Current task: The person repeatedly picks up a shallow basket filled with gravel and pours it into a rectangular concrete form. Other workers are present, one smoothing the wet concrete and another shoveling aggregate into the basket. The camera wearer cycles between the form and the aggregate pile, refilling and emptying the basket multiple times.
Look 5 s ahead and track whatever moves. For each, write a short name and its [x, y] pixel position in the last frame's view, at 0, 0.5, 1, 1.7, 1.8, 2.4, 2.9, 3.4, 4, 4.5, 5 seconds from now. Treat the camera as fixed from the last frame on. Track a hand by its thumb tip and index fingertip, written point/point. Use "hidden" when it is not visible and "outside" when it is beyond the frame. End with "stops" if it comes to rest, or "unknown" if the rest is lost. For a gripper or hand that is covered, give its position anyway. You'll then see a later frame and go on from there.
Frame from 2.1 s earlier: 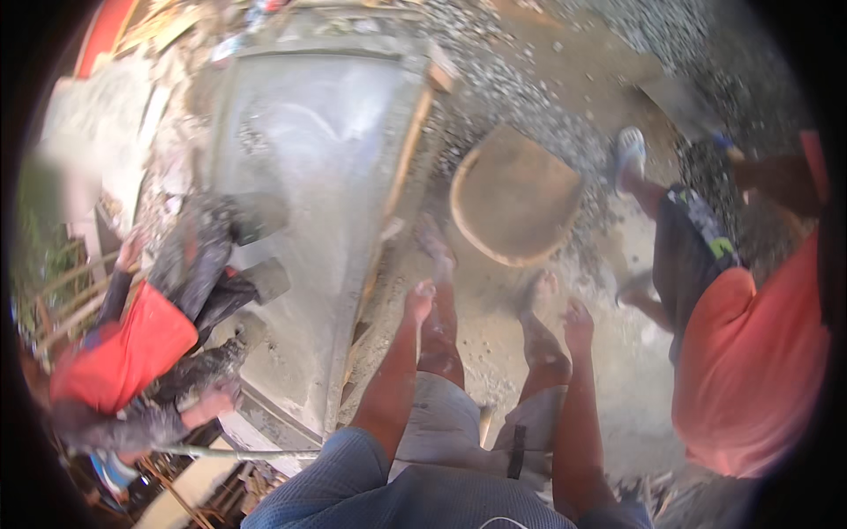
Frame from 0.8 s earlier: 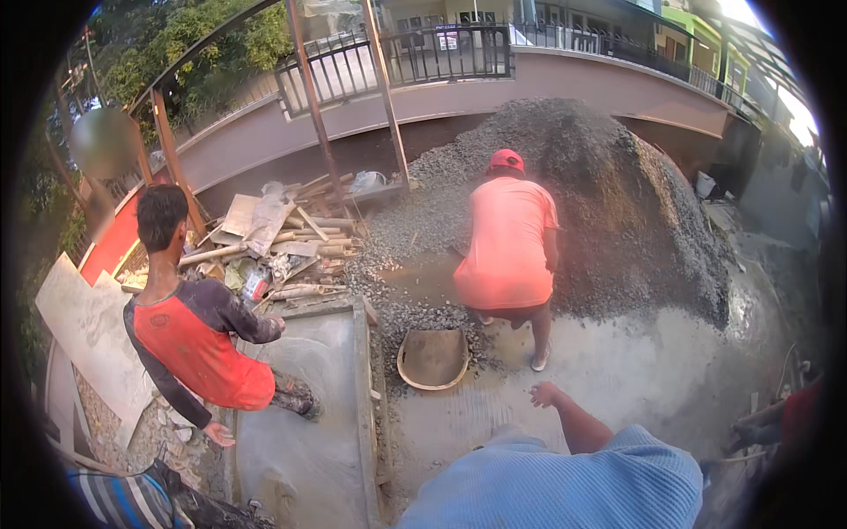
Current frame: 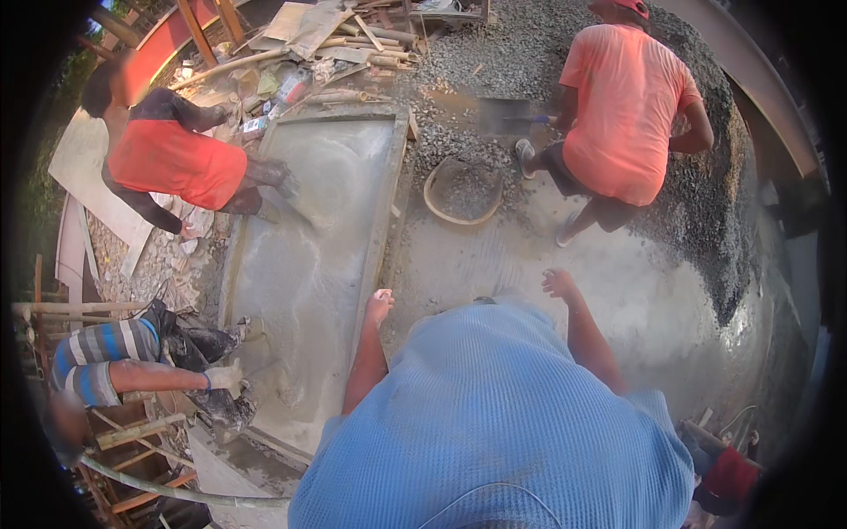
shallow tan scoop basket: [463, 190] [463, 190] [463, 190] [463, 190] [463, 190] [463, 190] [463, 190] [463, 190] [460, 195] [444, 163] [394, 224]
left hand: [388, 290]/[391, 289] [377, 350]/[381, 363] [381, 334]/[386, 339] [371, 287]/[377, 300] [382, 280]/[390, 291] [408, 321]/[412, 329] [375, 194]/[380, 202] [404, 185]/[404, 192] [439, 182]/[437, 186] [401, 170]/[406, 174] [349, 241]/[353, 242]
right hand: [547, 273]/[543, 274] [556, 287]/[555, 289] [519, 272]/[514, 269] [548, 272]/[546, 275] [553, 256]/[551, 258] [561, 237]/[559, 237] [539, 202]/[535, 203] [518, 183]/[516, 189] [493, 188]/[490, 195] [477, 121]/[478, 130] [386, 172]/[391, 179]

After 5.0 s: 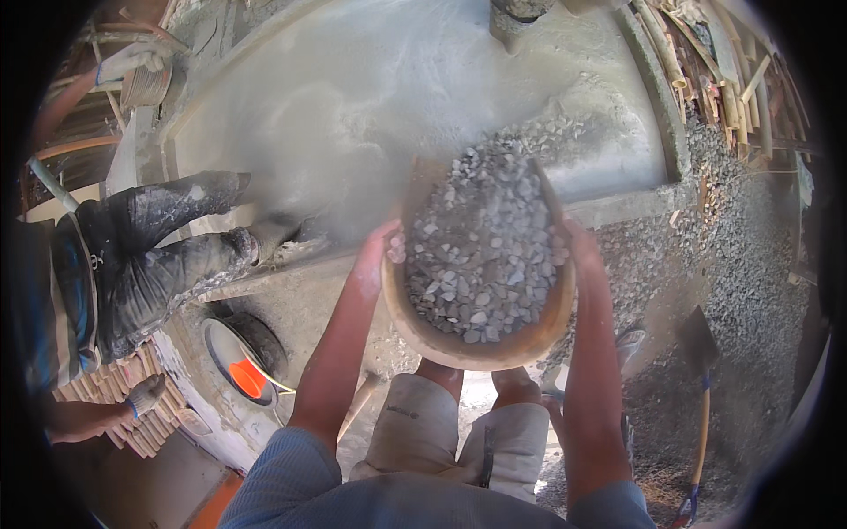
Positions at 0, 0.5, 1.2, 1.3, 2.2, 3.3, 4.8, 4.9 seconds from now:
shallow tan scoop basket: [479, 258] [485, 244] [490, 299] [505, 323] [548, 266] stops
left hand: [403, 221]/[404, 230] [407, 208]/[404, 215] [380, 258]/[387, 249] [425, 319]/[423, 294] [416, 345]/[418, 336] [347, 330]/[349, 320] [297, 347]/[296, 338] [338, 354]/[339, 345]
right hand: [569, 219]/[559, 234] [553, 173]/[544, 190] [609, 252]/[582, 259] [613, 332]/[590, 329] [547, 452]/[544, 443] [453, 501]/[452, 492] [442, 507]/[439, 501] [455, 500]/[454, 492]

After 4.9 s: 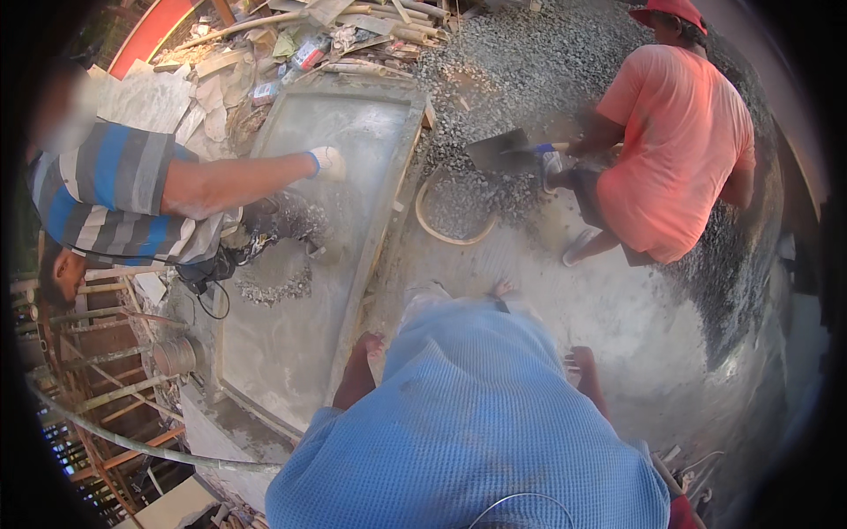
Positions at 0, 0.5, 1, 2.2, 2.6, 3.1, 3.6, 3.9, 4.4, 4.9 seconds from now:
shallow tan scoop basket: [458, 206] [458, 206] [458, 206] [452, 206] [462, 199] [459, 195] [375, 214] [357, 306] [300, 435] [291, 418]
left hand: [384, 337]/[385, 338] [370, 265]/[374, 267] [395, 279]/[394, 281] [429, 185]/[419, 184] [423, 199]/[427, 208] [435, 205]/[439, 218] [350, 229]/[361, 234] [342, 326]/[353, 325] [305, 443]/[309, 442] [282, 419]/[286, 417]
right hand: [573, 349]/[570, 350] [554, 289]/[561, 277] [556, 265]/[555, 268] [491, 213]/[490, 221] [499, 193]/[498, 202] [508, 195]/[507, 205] [415, 167]/[419, 177] [373, 249]/[385, 255] [306, 389]/[313, 391] [288, 370]/[296, 377]

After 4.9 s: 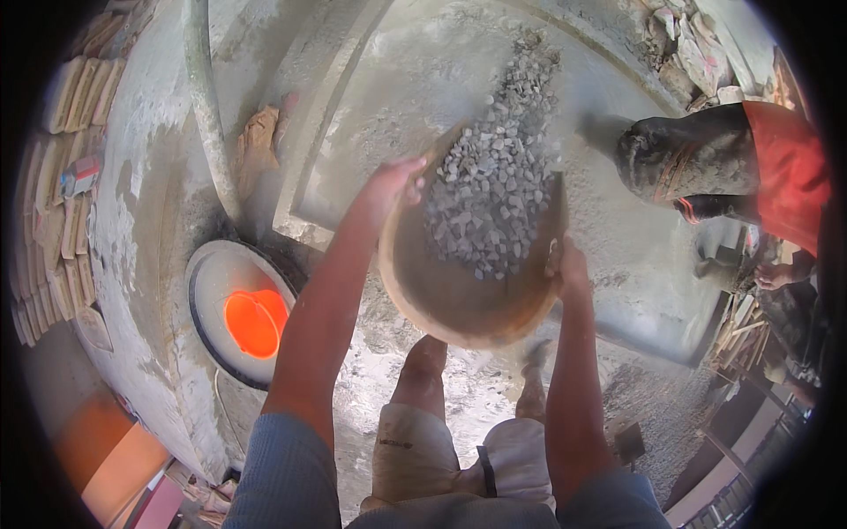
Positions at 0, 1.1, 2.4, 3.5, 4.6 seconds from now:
shallow tan scoop basket: [474, 238] [550, 450] [619, 382] stops
left hand: [425, 161]/[426, 164] [509, 443]/[509, 429] [558, 449]/[557, 440] [571, 442]/[567, 434] [626, 443]/[623, 436]
right hand: [570, 232]/[555, 247] [603, 436]/[594, 436] [525, 517]/[519, 511] [567, 514]/[565, 507] [561, 510]/[558, 504]

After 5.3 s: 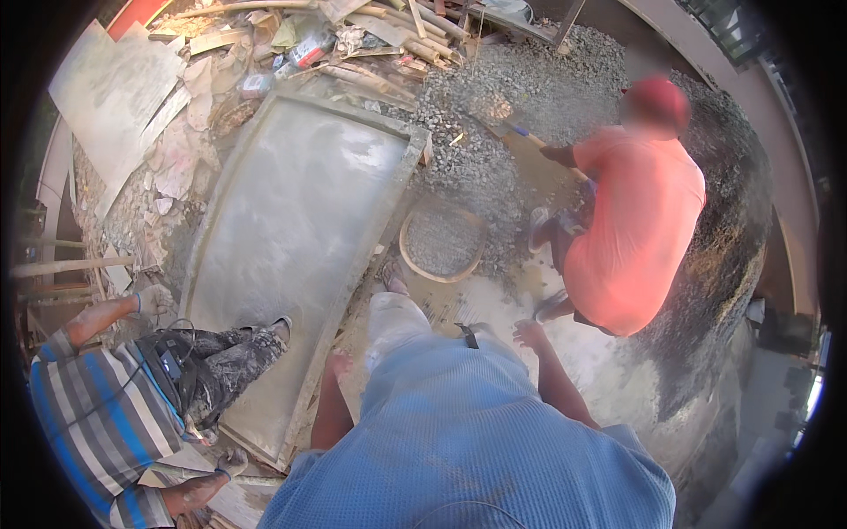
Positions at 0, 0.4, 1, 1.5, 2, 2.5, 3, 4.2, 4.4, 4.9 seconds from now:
shallow tan scoop basket: [443, 239] [443, 239] [439, 239] [452, 240] [428, 259] [299, 285] [346, 292] [450, 264] [447, 234] [456, 243]
left hand: [347, 349]/[351, 351] [335, 255]/[341, 257] [406, 243]/[400, 249] [418, 227]/[421, 236] [381, 291]/[396, 293] [276, 315]/[282, 316] [319, 325]/[327, 327] [421, 279]/[417, 275] [418, 261]/[415, 262] [382, 397]/[385, 397]
right hand: [519, 324]/[516, 325] [496, 296]/[492, 295] [484, 239]/[483, 250] [490, 230]/[488, 239] [486, 230]/[484, 239] [299, 234]/[306, 241] [349, 236]/[353, 243] [493, 242]/[494, 249] [487, 236]/[494, 239] [533, 323]/[528, 324]

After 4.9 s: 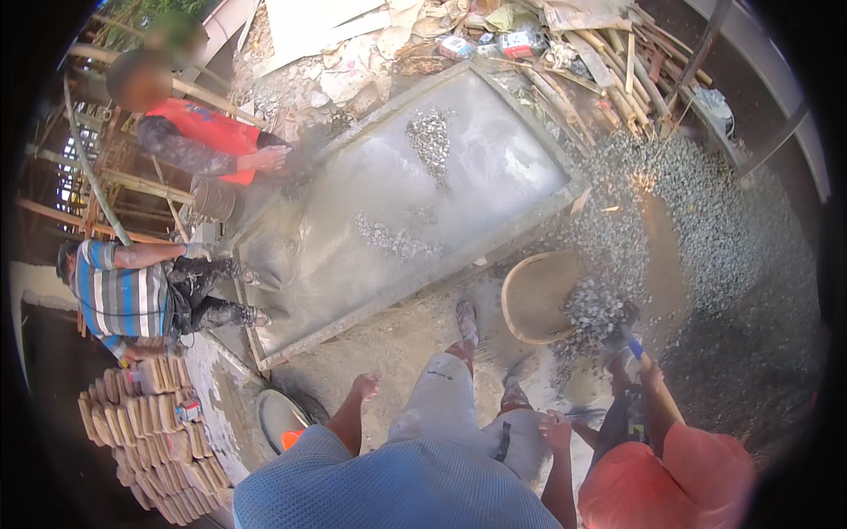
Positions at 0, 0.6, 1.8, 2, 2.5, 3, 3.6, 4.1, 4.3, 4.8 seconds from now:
left hand: [379, 377]/[381, 379] [394, 309]/[405, 304] [376, 376]/[376, 379] [349, 389]/[348, 387] [436, 481]/[450, 471] [306, 374]/[308, 373] [390, 365]/[399, 360] [351, 381]/[352, 380] [411, 335]/[414, 336] [533, 251]/[525, 239]
right hand: [551, 416]/[547, 414] [499, 478]/[501, 471] [509, 469]/[511, 461] [503, 485]/[509, 479] [437, 426]/[439, 412] [464, 522]/[466, 520] [506, 474]/[509, 462] [473, 517]/[471, 513] [527, 476]/[524, 471] [561, 324]/[554, 329]

